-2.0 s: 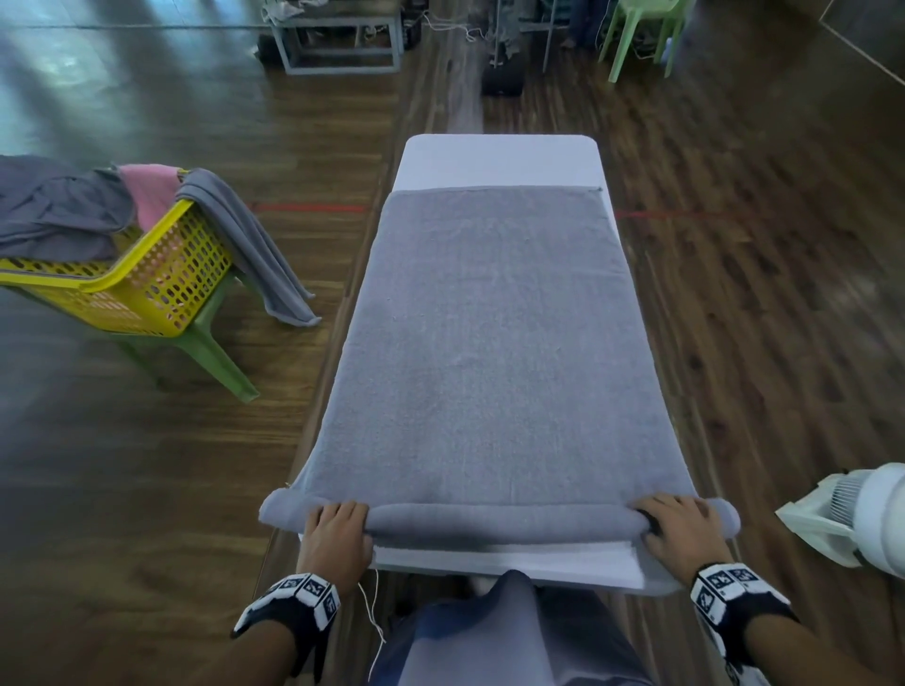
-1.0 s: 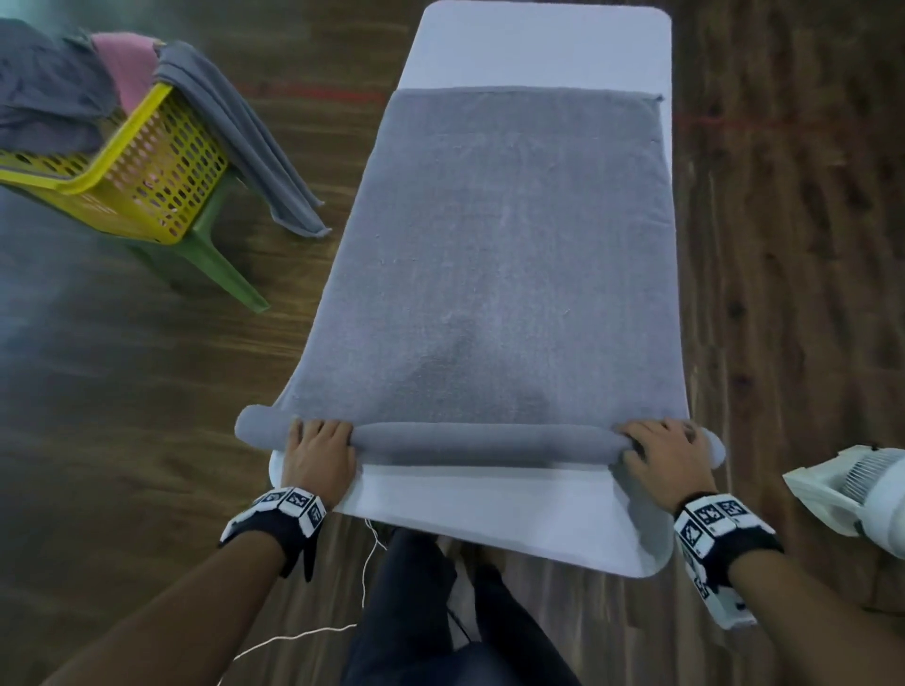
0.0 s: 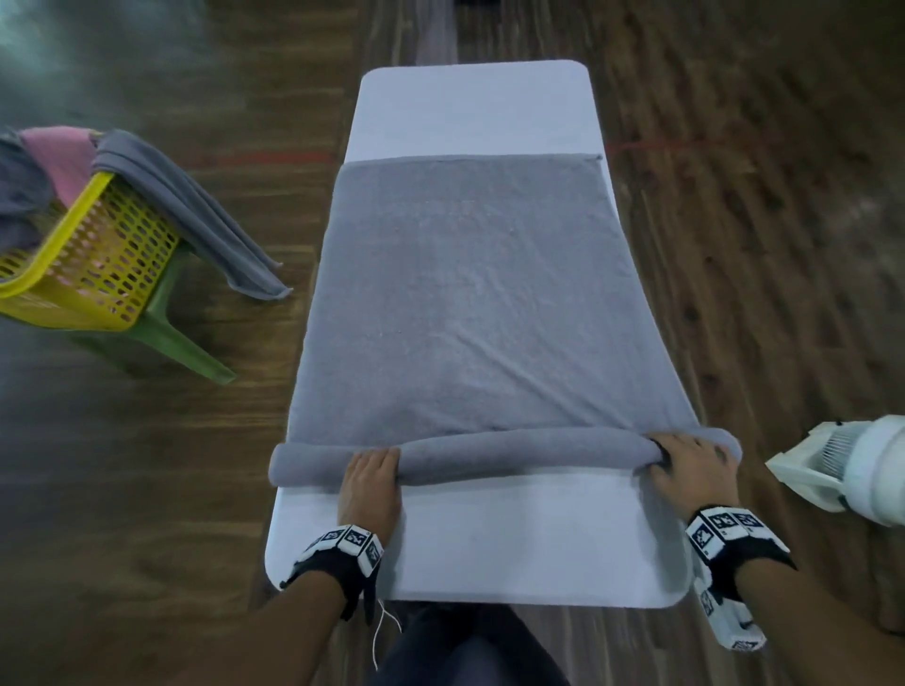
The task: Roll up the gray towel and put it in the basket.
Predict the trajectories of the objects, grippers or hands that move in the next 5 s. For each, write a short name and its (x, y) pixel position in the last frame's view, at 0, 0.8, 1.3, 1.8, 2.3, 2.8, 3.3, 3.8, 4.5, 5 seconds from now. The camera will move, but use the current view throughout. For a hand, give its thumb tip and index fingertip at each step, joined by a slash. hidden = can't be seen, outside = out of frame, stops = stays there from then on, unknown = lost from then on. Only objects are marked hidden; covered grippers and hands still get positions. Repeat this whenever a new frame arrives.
gray towel: (484, 322) (482, 372) (486, 357) (485, 348) (488, 377) (484, 366) (484, 359) (484, 391) (485, 451) (485, 443)
left hand: (391, 497)/(399, 467) (353, 537)/(339, 501) (374, 479)/(362, 454) (374, 477)/(370, 440) (366, 504)/(371, 483) (364, 477)/(362, 452) (358, 442)/(355, 424) (361, 529)/(358, 478) (345, 609)/(349, 548) (349, 543)/(348, 510)
right hand: (654, 472)/(648, 445) (616, 553)/(624, 516) (607, 535)/(614, 496) (605, 519)/(618, 468) (634, 499)/(623, 479) (622, 466)/(609, 444) (625, 439)/(619, 415) (625, 525)/(625, 477) (630, 604)/(630, 548) (642, 527)/(621, 496)

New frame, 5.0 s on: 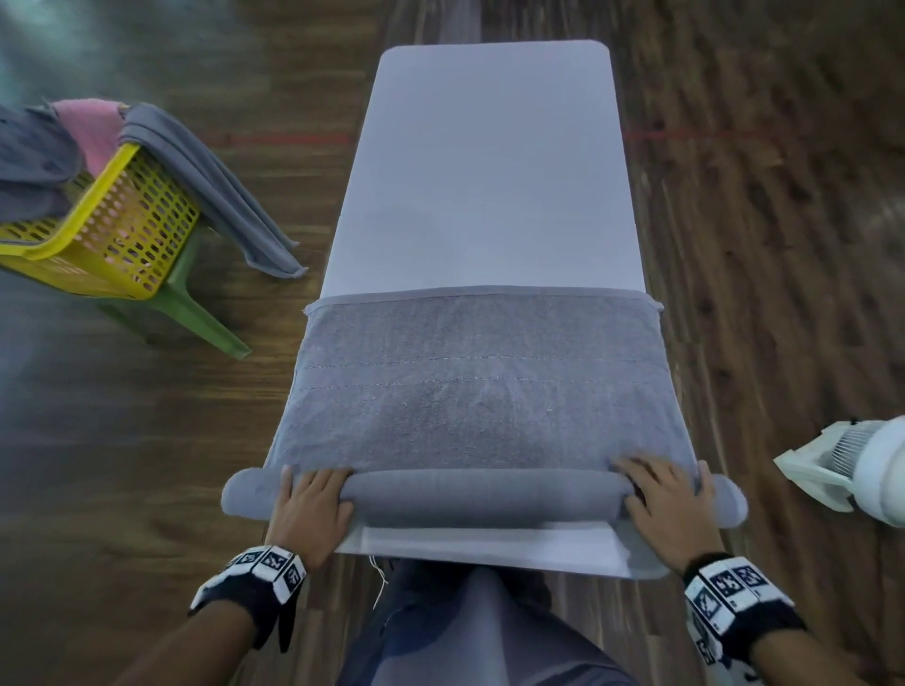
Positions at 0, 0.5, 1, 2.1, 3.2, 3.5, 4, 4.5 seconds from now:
gray towel: (484, 410) (486, 398) (484, 400) (485, 431) (490, 397) stops
left hand: (349, 495)/(350, 468) (353, 470)/(356, 451) (360, 435)/(354, 407) (364, 471)/(366, 441) (386, 392)/(384, 377) (384, 392)/(382, 357) (451, 430)/(458, 381) (343, 407)/(330, 367)
right hand: (633, 496)/(616, 468) (619, 463)/(606, 443) (608, 438)/(603, 415) (604, 476)/(597, 449) (589, 399)/(577, 385) (589, 396)/(580, 373) (496, 428)/(495, 382) (617, 421)/(632, 386)

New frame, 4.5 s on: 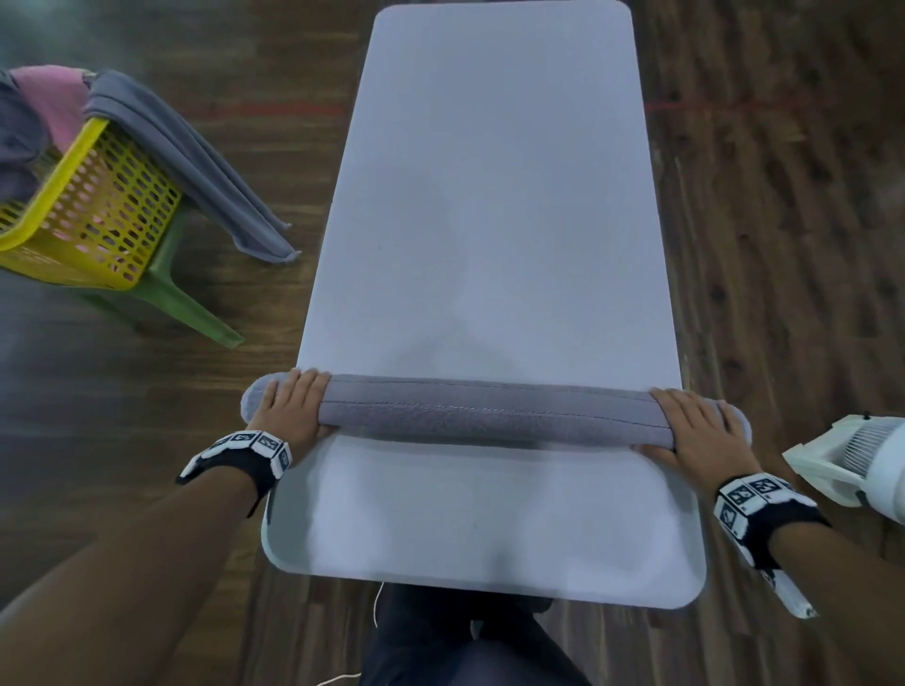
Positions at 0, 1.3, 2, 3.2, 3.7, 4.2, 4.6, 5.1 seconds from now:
gray towel: (495, 412) (512, 447) (514, 455) (535, 500) (547, 484) (541, 465) (512, 448) hidden
left hand: (337, 421)/(323, 376) (500, 489)/(468, 490) (505, 492)/(473, 486) (491, 557)/(490, 469) (464, 497)/(482, 429) (459, 473)/(476, 416) (367, 541)/(348, 479) unknown
right hand: (639, 442)/(653, 401) (528, 482)/(556, 465) (529, 475)/(553, 444) (539, 547)/(549, 457) (562, 530)/(567, 456) (539, 518)/(557, 425) (514, 480)/(523, 420) unknown

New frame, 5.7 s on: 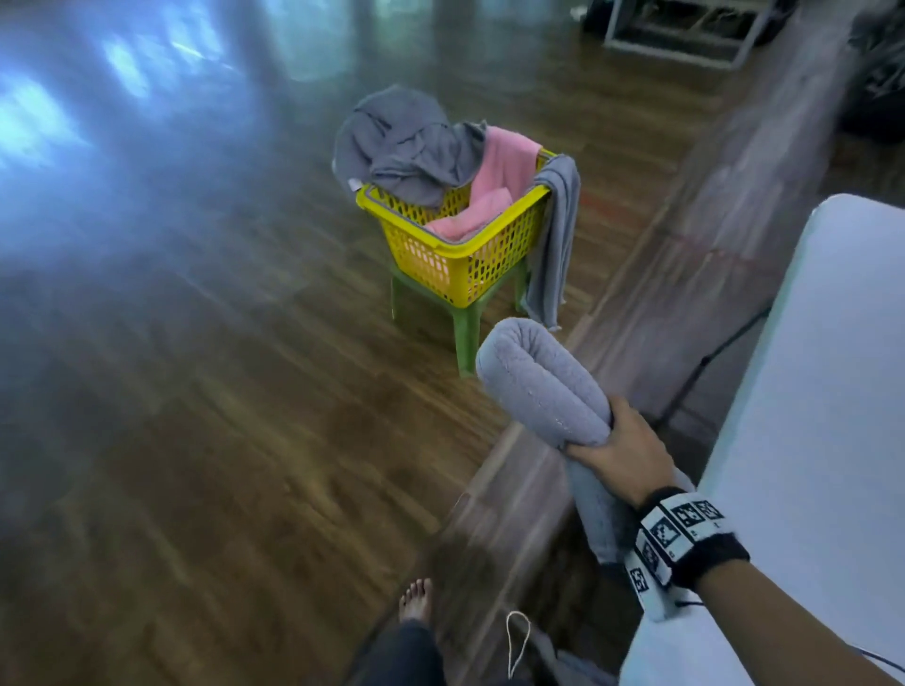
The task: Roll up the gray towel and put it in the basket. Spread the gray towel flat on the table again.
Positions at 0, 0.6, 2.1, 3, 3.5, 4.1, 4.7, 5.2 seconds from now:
gray towel: (556, 233) (556, 233) (556, 233) (550, 238) (536, 241) (605, 73) outside (803, 58)

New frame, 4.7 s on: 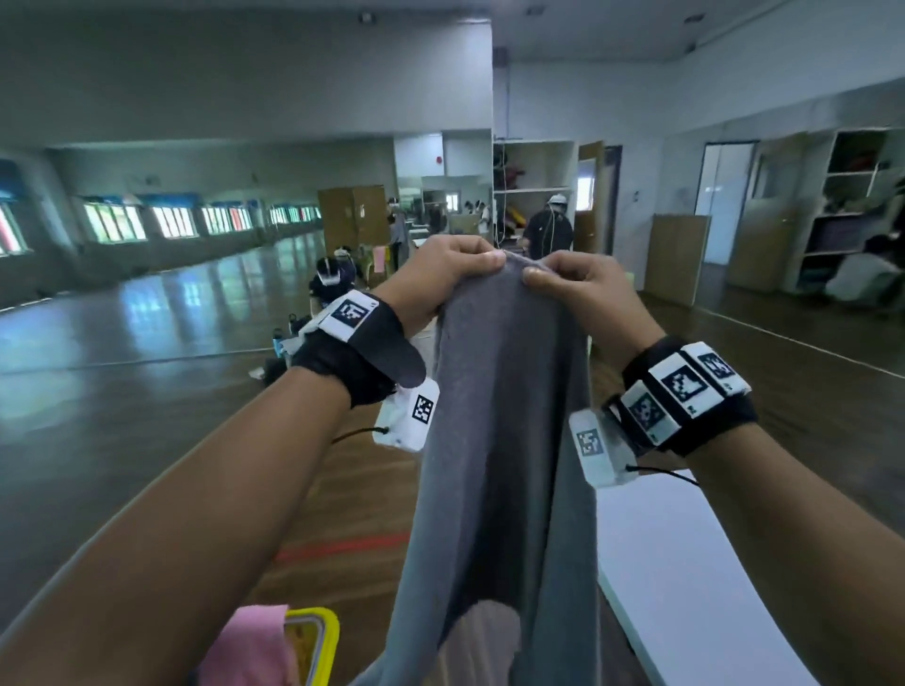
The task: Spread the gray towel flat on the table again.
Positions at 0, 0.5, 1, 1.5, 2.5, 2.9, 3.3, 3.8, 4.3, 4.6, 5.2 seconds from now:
gray towel: (502, 467) (555, 520) (495, 556) (457, 568) (459, 586) outside outside outside outside outside outside
left hand: (504, 264)/(500, 276) (538, 342)/(531, 348) (502, 354)/(501, 369) (474, 392)/(479, 409) (429, 434)/(446, 439) (452, 571)/(466, 587) (450, 592)/(468, 606) (419, 554)/(434, 567) (394, 524)/(395, 546) (409, 539)/(420, 558) (440, 586)/(434, 609)
right hand: (525, 274)/(522, 287) (540, 346)/(537, 354) (528, 382)/(521, 387) (486, 375)/(480, 389) (445, 434)/(450, 458) (447, 543)/(444, 562) (448, 568)/(449, 590) (441, 578)/(438, 596) (446, 578)/(452, 612) (444, 564)/(450, 598) (439, 558)/(445, 593)

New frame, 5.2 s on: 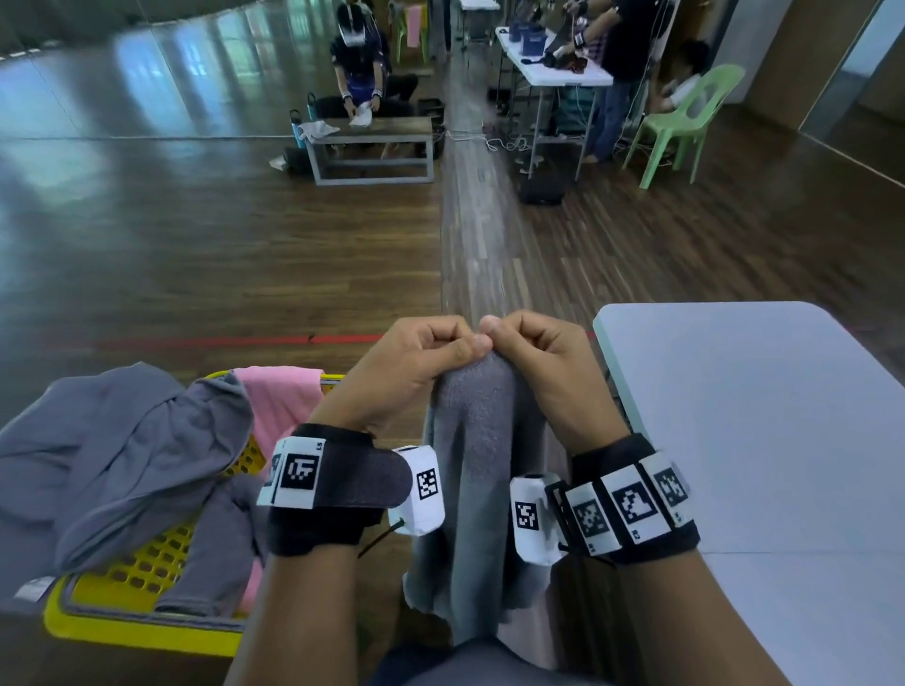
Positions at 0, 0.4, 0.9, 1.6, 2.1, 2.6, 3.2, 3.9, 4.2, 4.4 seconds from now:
gray towel: (478, 488) (489, 480) (488, 454) (480, 446) (487, 463) (477, 450) (471, 452) (472, 453) (464, 430) (493, 439)
left hand: (487, 345)/(478, 366) (498, 333)/(505, 363) (464, 307)/(482, 321) (461, 295)/(478, 312) (518, 358)/(521, 381) (466, 287)/(485, 309) (462, 293)/(455, 320) (485, 318)/(475, 324) (435, 272)/(430, 293) (519, 320)/(509, 326)
right hand: (489, 318)/(490, 356) (501, 311)/(512, 350) (492, 330)/(499, 366) (518, 329)/(521, 365) (527, 320)/(524, 297) (487, 321)/(489, 344) (488, 334)/(480, 345) (494, 314)/(483, 314) (497, 334)/(486, 342) (511, 309)/(504, 305)

